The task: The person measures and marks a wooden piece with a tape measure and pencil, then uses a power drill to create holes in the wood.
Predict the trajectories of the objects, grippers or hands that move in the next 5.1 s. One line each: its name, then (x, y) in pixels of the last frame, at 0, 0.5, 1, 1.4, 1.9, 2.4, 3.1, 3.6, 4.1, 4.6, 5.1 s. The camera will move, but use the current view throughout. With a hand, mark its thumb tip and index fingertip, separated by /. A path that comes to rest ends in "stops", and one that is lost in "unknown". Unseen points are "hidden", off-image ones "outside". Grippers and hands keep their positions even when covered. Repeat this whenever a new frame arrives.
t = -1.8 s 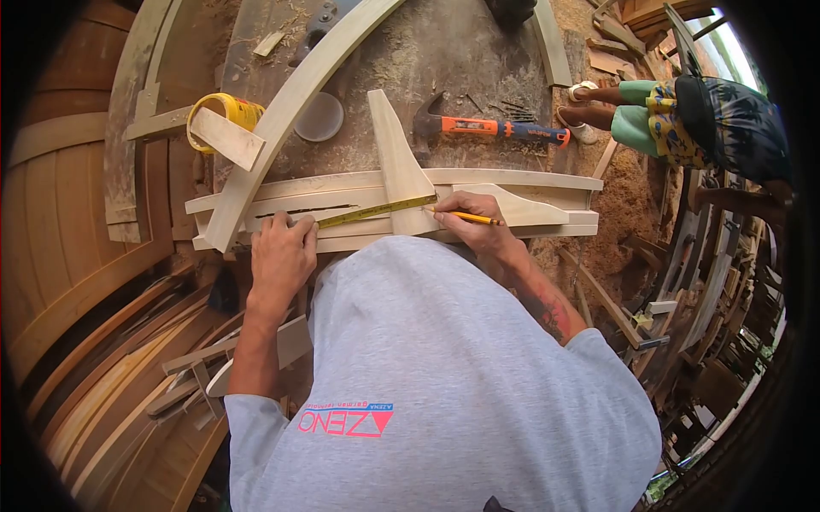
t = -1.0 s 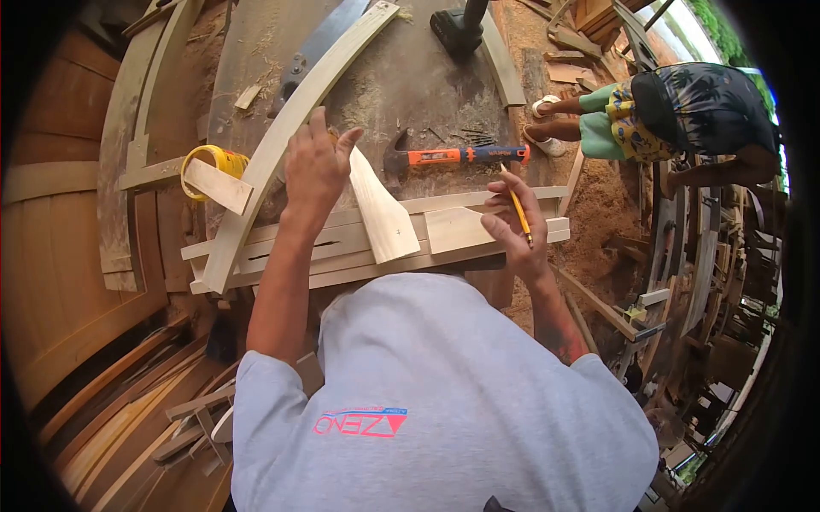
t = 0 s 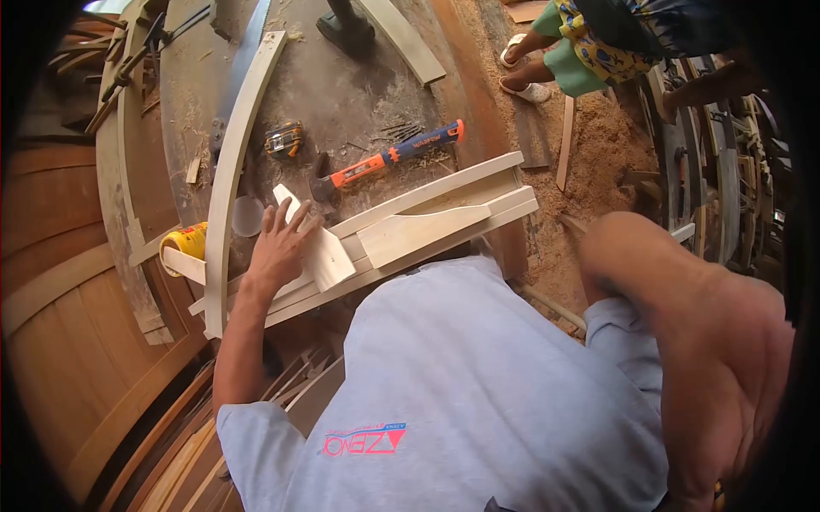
tapered wooden piece: (316, 243) (334, 252) (333, 252) (315, 240) (331, 229) (335, 222) stops
green cordless drill: (346, 27) (346, 27) outside outside (432, 221) (425, 229) (419, 229) (403, 216) (403, 245) (410, 247) (414, 248)
left hand: (289, 251)/(316, 214) (319, 282)/(302, 247) (357, 271)/(337, 272) (342, 261)/(307, 252) (360, 252)/(322, 226) stops

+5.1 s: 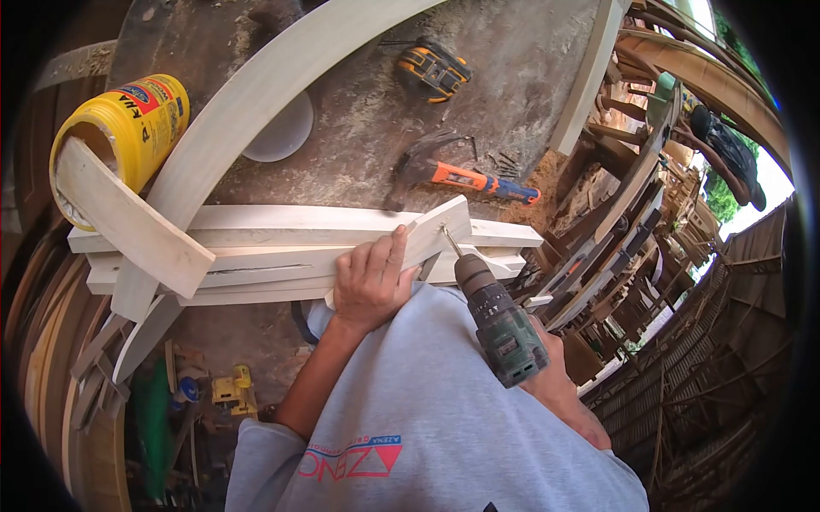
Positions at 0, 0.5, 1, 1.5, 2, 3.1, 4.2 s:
tapered wooden piece: (425, 234) (425, 233) (426, 233) (427, 232) (428, 234) (353, 249) (351, 255)
tapered wooden piece: (445, 268) (445, 268) (445, 268) (445, 268) (445, 268) (445, 268) (479, 224)
green cordless drill: (502, 325) (494, 328) (507, 317) (503, 319) (490, 304) (506, 370) (504, 359)
left hand: (408, 268)/(403, 225) (408, 267)/(402, 224) (408, 268)/(402, 225) (409, 265)/(401, 225) (409, 263)/(401, 225) (368, 286)/(373, 252) (478, 245)/(492, 196)
right hand: (491, 350)/(503, 311) (485, 354)/(503, 320) (492, 346)/(503, 313) (497, 344)/(500, 319) (478, 332)/(481, 298) (488, 379)/(492, 368) (488, 368)/(490, 361)

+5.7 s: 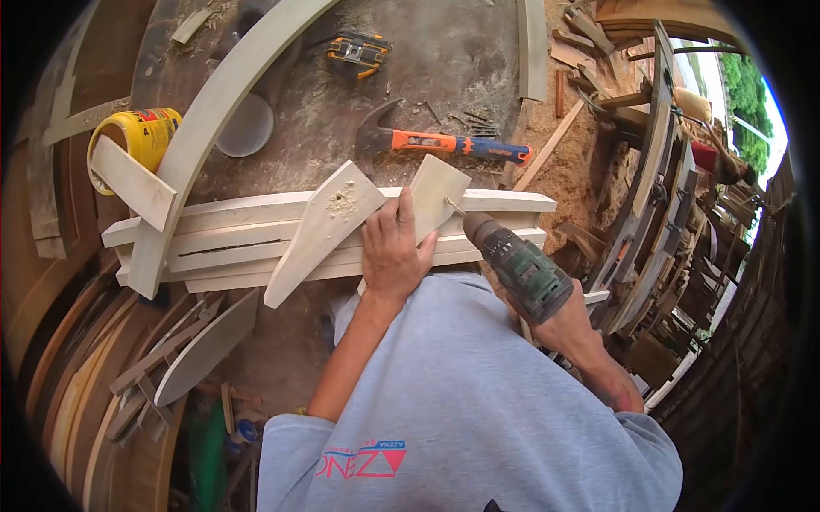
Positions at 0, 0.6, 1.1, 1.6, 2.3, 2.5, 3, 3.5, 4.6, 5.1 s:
green cordless drill: (523, 270) (518, 268) (533, 256) (527, 262) (544, 259) (540, 251) (534, 250) (539, 241) (508, 256) (507, 249)
right hand: (519, 294)/(517, 280) (511, 298)/(513, 260) (531, 287)/(528, 269) (520, 293)/(511, 274) (531, 290)/(531, 263) (530, 284)/(528, 256) (529, 281)/(524, 261) (534, 277)/(528, 254) (509, 288)/(498, 258) (505, 279)/(495, 259)

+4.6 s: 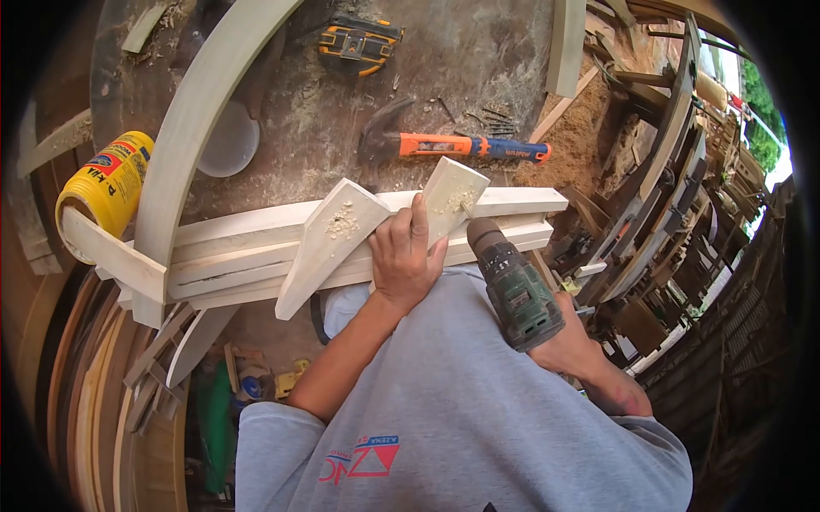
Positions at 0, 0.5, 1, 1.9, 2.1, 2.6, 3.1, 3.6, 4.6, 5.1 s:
green cordless drill: (516, 289) (517, 280) (522, 277) (551, 274) (551, 266) (548, 263) (537, 273) (512, 258) (543, 275) (520, 273)
right hand: (514, 321)/(506, 291) (510, 310)/(503, 288) (516, 311)/(511, 294) (535, 303)/(536, 280) (536, 296)/(536, 271) (535, 301)/(529, 288) (537, 309)/(530, 292) (508, 296)/(503, 276) (529, 309)/(527, 290) (517, 307)/(508, 289)

